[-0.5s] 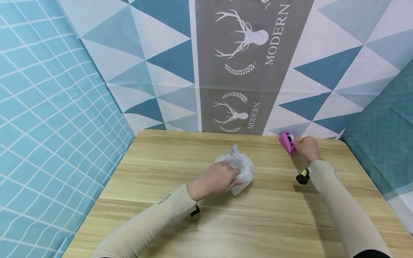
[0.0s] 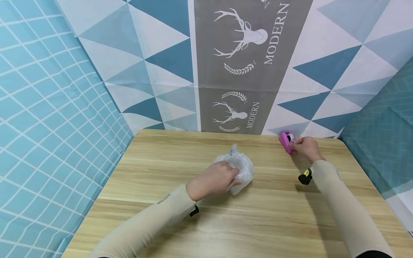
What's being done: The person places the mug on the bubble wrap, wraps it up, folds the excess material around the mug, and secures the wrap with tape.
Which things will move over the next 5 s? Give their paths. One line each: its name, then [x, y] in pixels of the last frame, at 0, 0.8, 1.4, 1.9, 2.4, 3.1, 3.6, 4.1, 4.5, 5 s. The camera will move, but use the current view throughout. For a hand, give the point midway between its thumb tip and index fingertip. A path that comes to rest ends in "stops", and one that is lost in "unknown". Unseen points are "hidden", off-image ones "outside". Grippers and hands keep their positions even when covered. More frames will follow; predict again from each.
right hand: [290, 148] [293, 145] [292, 147] [292, 147] [292, 147] [293, 147] [294, 147] [294, 147] [293, 145] [300, 143]

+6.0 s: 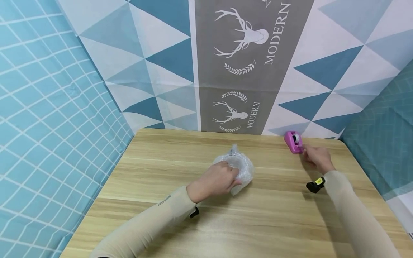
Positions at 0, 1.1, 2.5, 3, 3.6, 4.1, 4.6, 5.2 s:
piece of clear tape: [303, 149] [302, 152] [255, 173] [249, 170] [247, 170] [249, 170] [250, 168] [252, 165]
right hand: [302, 150] [303, 156] [254, 175] [249, 176] [248, 177] [247, 176] [249, 172] [248, 169]

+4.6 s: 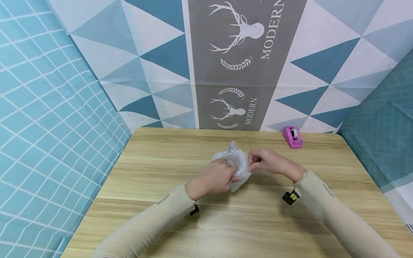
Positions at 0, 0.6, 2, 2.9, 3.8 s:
left hand: [233, 178] [236, 177] [236, 171] [217, 163] [227, 172]
right hand: [247, 169] [247, 166] [253, 167] [237, 175] [234, 153]

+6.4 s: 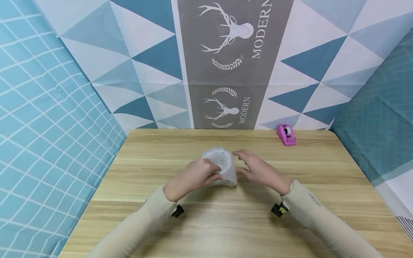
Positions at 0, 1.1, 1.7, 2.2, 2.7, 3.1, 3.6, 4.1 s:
left hand: [218, 178] [203, 159] [209, 164] [216, 173] [214, 170] [208, 170] [210, 172] [209, 176]
right hand: [230, 162] [224, 172] [223, 171] [222, 172] [222, 171] [229, 167] [225, 173] [224, 172]

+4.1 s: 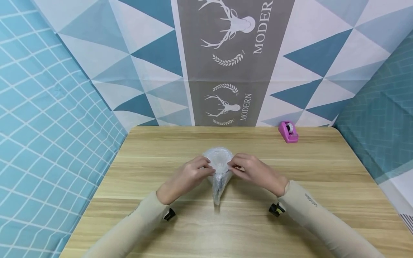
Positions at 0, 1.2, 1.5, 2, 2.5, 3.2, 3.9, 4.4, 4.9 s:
right hand: [225, 170] [220, 176] [219, 178] [221, 176] [220, 178] [220, 179] [232, 169] [272, 141] [292, 133]

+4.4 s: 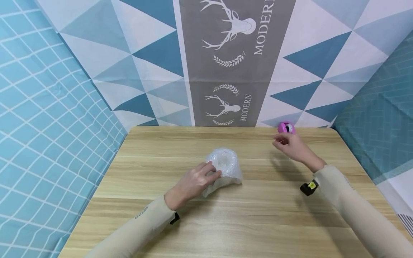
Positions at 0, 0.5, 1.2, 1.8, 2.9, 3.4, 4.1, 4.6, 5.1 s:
right hand: [271, 141] [291, 133] [291, 138] [291, 139] [291, 138] [289, 138] [293, 134] [290, 136] [291, 137]

